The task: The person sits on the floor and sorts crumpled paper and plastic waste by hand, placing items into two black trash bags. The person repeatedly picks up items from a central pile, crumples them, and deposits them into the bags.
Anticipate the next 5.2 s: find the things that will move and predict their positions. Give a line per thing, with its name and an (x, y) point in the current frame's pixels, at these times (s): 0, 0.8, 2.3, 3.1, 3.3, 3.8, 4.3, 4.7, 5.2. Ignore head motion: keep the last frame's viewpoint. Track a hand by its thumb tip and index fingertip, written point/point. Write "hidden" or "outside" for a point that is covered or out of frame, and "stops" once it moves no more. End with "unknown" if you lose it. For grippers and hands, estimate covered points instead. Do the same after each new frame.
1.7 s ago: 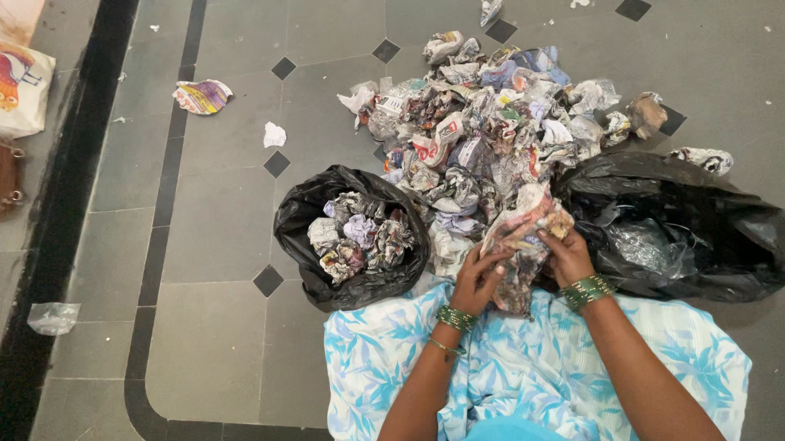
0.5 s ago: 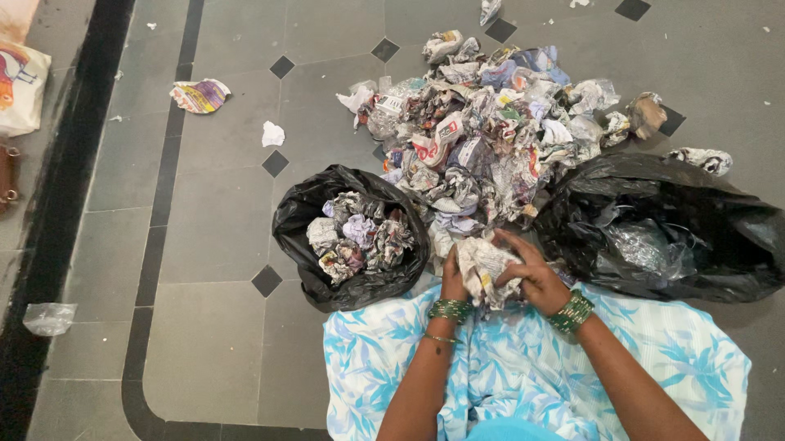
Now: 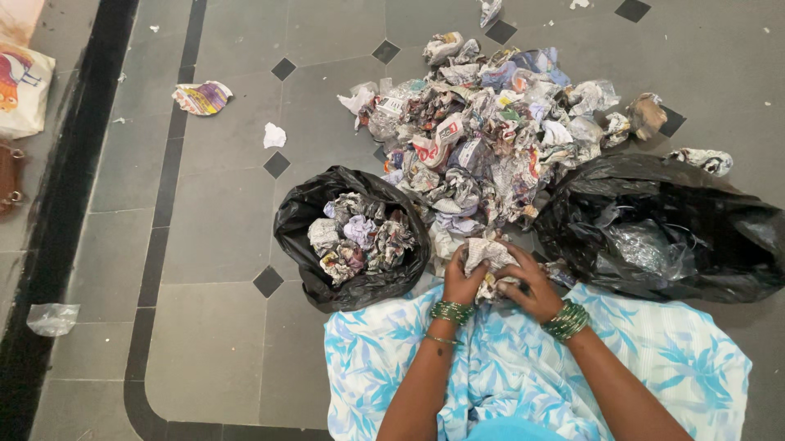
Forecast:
crumpled newspaper sheet with colour print: (488, 263) (512, 266) (509, 255) (504, 262) (503, 266) (510, 267) (502, 274) (480, 264) (475, 266)
left hand: (489, 261)/(481, 242) (494, 272)/(485, 250) (496, 264)/(493, 244) (495, 262)/(496, 258) (492, 260)/(492, 251) (511, 274)/(502, 252) (523, 294)/(500, 249) (492, 265)/(489, 252) (494, 262)/(490, 267)
right hand: (501, 287)/(497, 277) (514, 267)/(524, 255) (519, 271)/(515, 253) (506, 270)/(513, 246) (493, 289)/(509, 245) (510, 274)/(519, 259) (496, 288)/(504, 271) (499, 287)/(504, 248) (500, 279)/(506, 244)

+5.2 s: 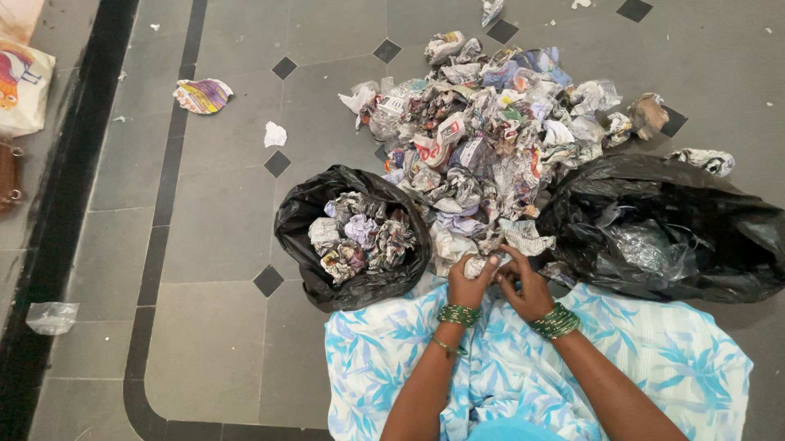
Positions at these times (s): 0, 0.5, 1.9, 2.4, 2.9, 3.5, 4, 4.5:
crumpled newspaper sheet with colour print: (475, 266) (472, 267) (485, 265) (360, 228) (357, 226) (343, 233) (333, 233) (334, 231)
left hand: (493, 262)/(489, 267) (481, 255)/(489, 262) (487, 270)/(485, 246) (375, 229)/(349, 215) (367, 236)/(347, 213) (360, 246)/(336, 237) (378, 241)/(355, 221) (415, 242)/(415, 230)
right hand: (500, 279)/(505, 245) (501, 279)/(505, 246) (504, 271)/(505, 243) (504, 272)/(506, 242) (504, 272)/(506, 243) (504, 271)/(504, 242) (483, 297)/(468, 285) (481, 287)/(472, 272)

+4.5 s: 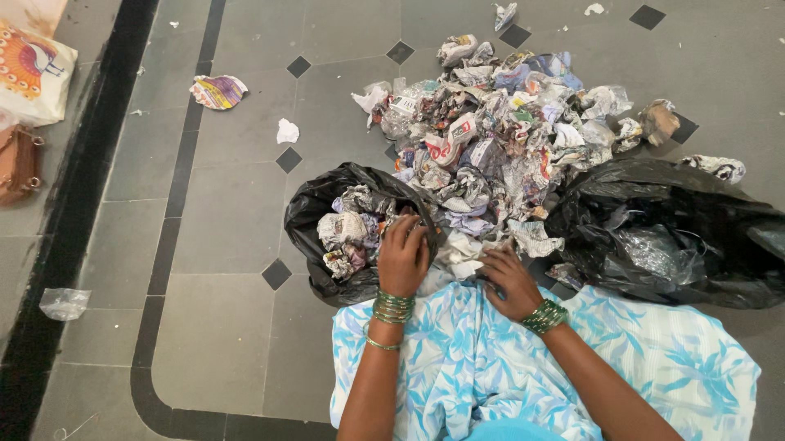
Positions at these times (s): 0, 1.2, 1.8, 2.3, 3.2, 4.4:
plain white crumpled sheet: (462, 255) (495, 252) (503, 255) (506, 249) (506, 239) (506, 246)
left hand: (423, 240)/(423, 227) (466, 242)/(463, 233) (476, 240)/(477, 223) (489, 244)/(492, 246) (448, 227)/(457, 237) (493, 254)/(492, 231)
right hand: (487, 288)/(478, 272) (513, 277)/(510, 259) (506, 271)/(535, 245) (511, 278)/(525, 232) (561, 246)/(557, 237) (486, 297)/(492, 254)

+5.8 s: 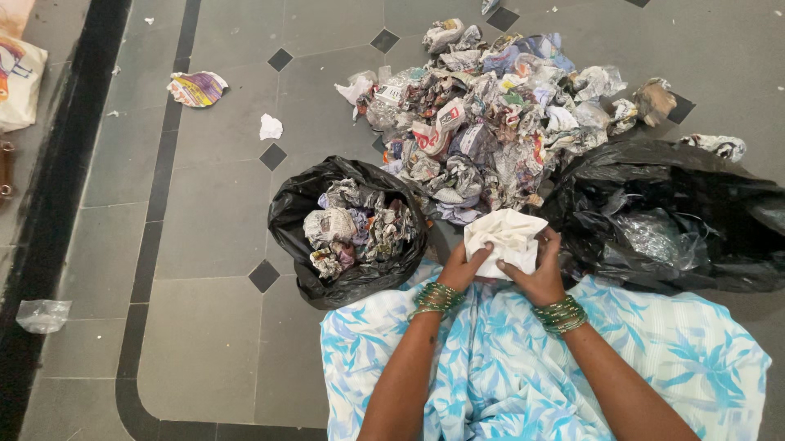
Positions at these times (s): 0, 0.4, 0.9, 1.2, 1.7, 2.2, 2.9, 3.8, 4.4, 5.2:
plain white crumpled sheet: (503, 243) (506, 249) (501, 263) (489, 258) (496, 247) (493, 260) (510, 258) (512, 255) (517, 266) (549, 285)
left hand: (492, 246)/(492, 234) (485, 253)/(485, 231) (479, 256)/(495, 246) (465, 253)/(480, 248) (475, 241)/(481, 234) (480, 238)/(485, 246) (503, 262)/(504, 250) (492, 250)/(480, 243) (497, 264)/(499, 254) (496, 265)/(497, 258)
right hand: (501, 264)/(537, 225) (507, 265)/(531, 217) (512, 262)/(510, 263) (509, 273)/(493, 262) (507, 258)/(509, 241) (508, 258)/(500, 260) (536, 243)/(526, 229) (511, 253)/(517, 246) (507, 266)/(513, 243) (551, 253)/(549, 275)

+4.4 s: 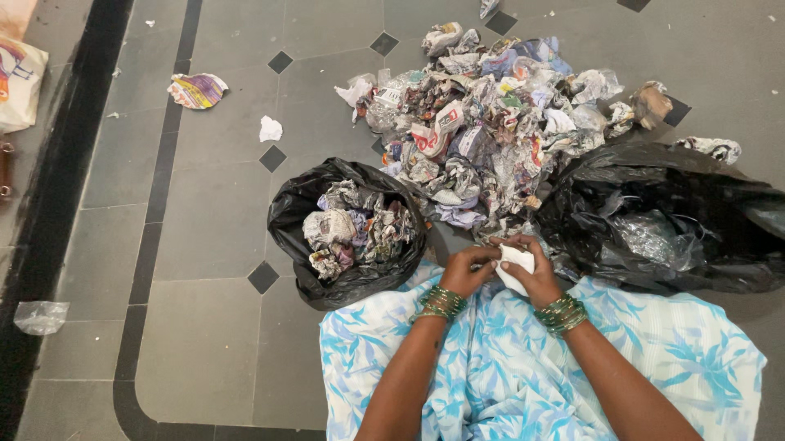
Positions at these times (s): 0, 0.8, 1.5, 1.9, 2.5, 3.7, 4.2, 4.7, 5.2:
plain white crumpled sheet: (515, 266) (547, 285) (675, 217) (631, 204) (631, 195) (654, 199) stops
left hand: (495, 264)/(497, 254) (494, 265)/(495, 258) (496, 271)/(497, 266) (488, 266)/(489, 258) (484, 263)/(487, 257) (490, 273)/(492, 258) (486, 287)/(495, 275) (497, 259)/(486, 248) (486, 254)/(487, 260)
right hand: (505, 266)/(511, 243) (549, 253)/(547, 274) (689, 208)/(703, 198) (655, 216)/(675, 196) (600, 230)/(604, 214) (558, 257)/(546, 247) (528, 263)/(523, 248) (520, 267)/(514, 244) (516, 264)/(514, 245)

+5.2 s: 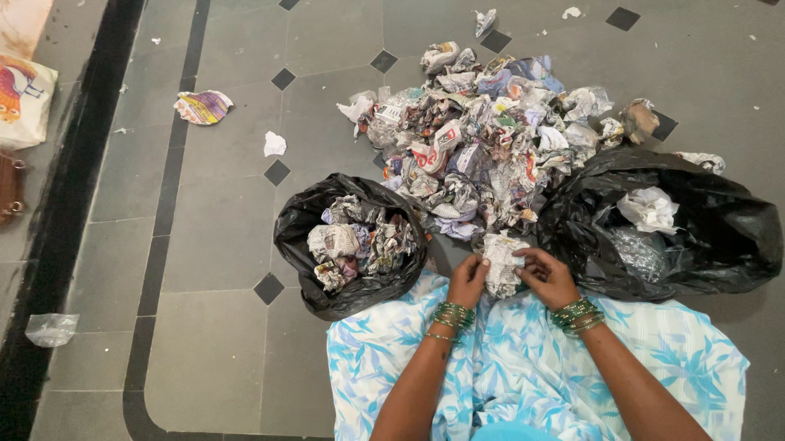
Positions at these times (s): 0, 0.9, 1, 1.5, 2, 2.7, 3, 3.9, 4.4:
crumpled newspaper strip: (502, 263) (505, 265) (503, 265) (510, 257) (515, 254) (512, 252) (517, 252) (502, 261) (509, 264)
left hand: (487, 263)/(488, 270) (506, 279)/(494, 259) (504, 278)/(491, 259) (473, 263)/(472, 258) (473, 257)/(466, 254) (457, 250)/(446, 244) (464, 254)/(460, 245) (487, 267)/(488, 249) (495, 278)/(494, 262)
right hand: (517, 274)/(515, 255) (499, 304)/(502, 256) (499, 298)/(500, 257) (536, 261)/(530, 251) (556, 245)/(560, 244) (580, 239)/(573, 246) (579, 239)/(574, 244) (508, 278)/(505, 262) (513, 273)/(523, 260)

